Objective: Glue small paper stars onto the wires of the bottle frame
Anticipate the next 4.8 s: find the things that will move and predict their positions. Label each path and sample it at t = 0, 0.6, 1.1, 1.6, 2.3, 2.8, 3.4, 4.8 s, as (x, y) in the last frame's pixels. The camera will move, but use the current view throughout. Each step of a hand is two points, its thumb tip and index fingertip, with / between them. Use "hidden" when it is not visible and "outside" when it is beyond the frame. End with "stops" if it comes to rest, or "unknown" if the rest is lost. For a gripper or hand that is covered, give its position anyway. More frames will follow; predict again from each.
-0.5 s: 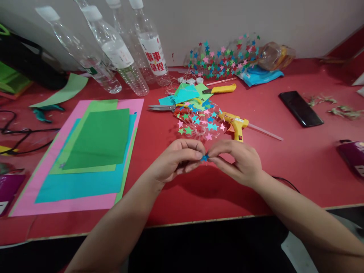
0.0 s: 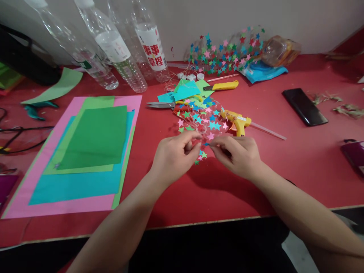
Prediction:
small blue paper star: (206, 144) (203, 145) (201, 144) (202, 142) (202, 142) (201, 142) (198, 137) (201, 137)
right hand: (214, 146)/(212, 147) (210, 145)/(209, 148) (209, 144)/(206, 147) (208, 144)/(206, 145) (208, 143)/(206, 144) (209, 144)/(207, 142) (219, 139)/(217, 135) (230, 131)/(224, 129)

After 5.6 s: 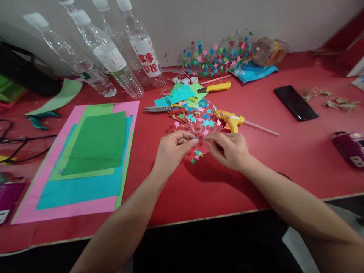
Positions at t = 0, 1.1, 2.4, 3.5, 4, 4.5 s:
left hand: (198, 140)/(195, 140) (198, 141)/(196, 141) (200, 144)/(199, 145) (198, 143)/(202, 139) (189, 137)/(192, 129) (178, 127)/(177, 128)

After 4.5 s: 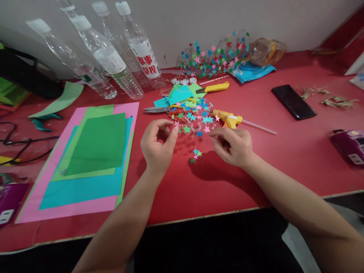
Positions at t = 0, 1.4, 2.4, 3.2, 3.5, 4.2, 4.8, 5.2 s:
yellow hot glue gun: (230, 121) (230, 121) (230, 121) (230, 119) (241, 95) (229, 122) (222, 131) (222, 131)
small light green paper star: hidden hidden (203, 146) (185, 135) (178, 129) (177, 125) (179, 127) (180, 127)
left hand: (177, 127)/(175, 127) (193, 139)/(188, 151) (200, 146)/(202, 154) (183, 137)/(183, 146) (175, 131)/(177, 139) (175, 130)/(177, 134) (178, 131)/(180, 136) (178, 132)/(179, 137)
right hand: (213, 139)/(209, 140) (202, 154)/(207, 156) (206, 146)/(205, 145) (227, 122)/(233, 128) (242, 101)/(240, 107) (221, 130)/(213, 136) (211, 140)/(218, 146) (211, 140)/(220, 147)

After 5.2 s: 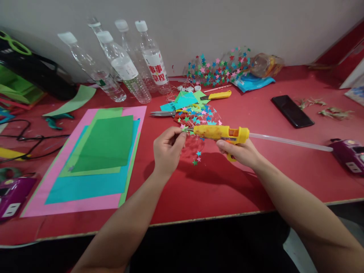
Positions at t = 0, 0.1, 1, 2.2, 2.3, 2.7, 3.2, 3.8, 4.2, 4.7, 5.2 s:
yellow hot glue gun: (225, 134) (225, 134) (225, 134) (252, 111) (251, 111) (237, 120) (237, 124) stops
small light green paper star: (186, 130) (186, 130) (186, 130) (184, 129) (181, 126) (193, 133) (200, 144) (206, 146) (204, 147) stops
left hand: (184, 134)/(185, 139) (184, 134)/(185, 139) (184, 133)/(185, 139) (183, 134)/(184, 139) (180, 131)/(182, 137) (192, 138)/(193, 144) (198, 147)/(194, 152) (191, 143)/(193, 139) (196, 145)/(199, 143) (197, 147)/(201, 145) (198, 148)/(202, 145)
right hand: (215, 142)/(223, 149) (214, 143)/(224, 150) (214, 142)/(225, 150) (240, 115)/(240, 118) (239, 120)/(241, 116) (232, 122)/(237, 133) (211, 150)/(208, 148) (212, 150)/(209, 150) (210, 149)/(208, 150) (208, 146)/(206, 150) (208, 145)/(206, 146)

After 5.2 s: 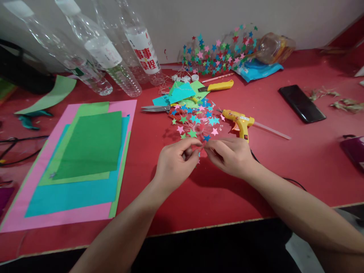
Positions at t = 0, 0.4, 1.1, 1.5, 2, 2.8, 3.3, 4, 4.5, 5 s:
small light green paper star: (202, 147) (202, 147) (201, 146) (199, 145) (197, 142) (195, 139) stops
left hand: (197, 150)/(202, 147) (199, 151)/(202, 149) (199, 150)/(202, 148) (199, 149)/(199, 149) (195, 146)/(196, 145) (195, 141)/(193, 143) stops
right hand: (208, 148)/(206, 149) (207, 149)/(207, 150) (206, 147)/(205, 146) (205, 147)/(203, 145) (207, 145)/(202, 136) (206, 144)/(201, 136) stops

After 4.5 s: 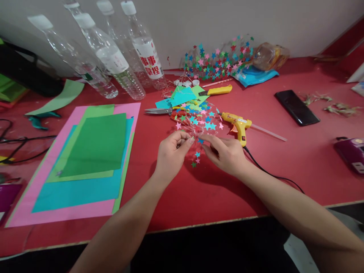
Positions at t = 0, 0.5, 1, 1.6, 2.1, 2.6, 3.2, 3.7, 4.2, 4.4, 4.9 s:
left hand: (193, 139)/(192, 144) (194, 139)/(192, 144) (190, 138)/(192, 138) (187, 137)/(188, 132) (180, 136)/(180, 132) (182, 139)/(180, 128) (176, 133)/(175, 139) (183, 138)/(178, 155) (181, 138)/(182, 142) (183, 138)/(183, 146) (184, 139)/(183, 147)
right hand: (205, 146)/(199, 137) (205, 145)/(199, 138) (206, 145)/(199, 137) (213, 142)/(207, 134) (226, 130)/(218, 125) (222, 134)/(213, 127) (198, 159)/(203, 159) (200, 156)/(205, 158) (204, 155)/(202, 155) (202, 155)/(204, 157) (207, 150)/(209, 148)

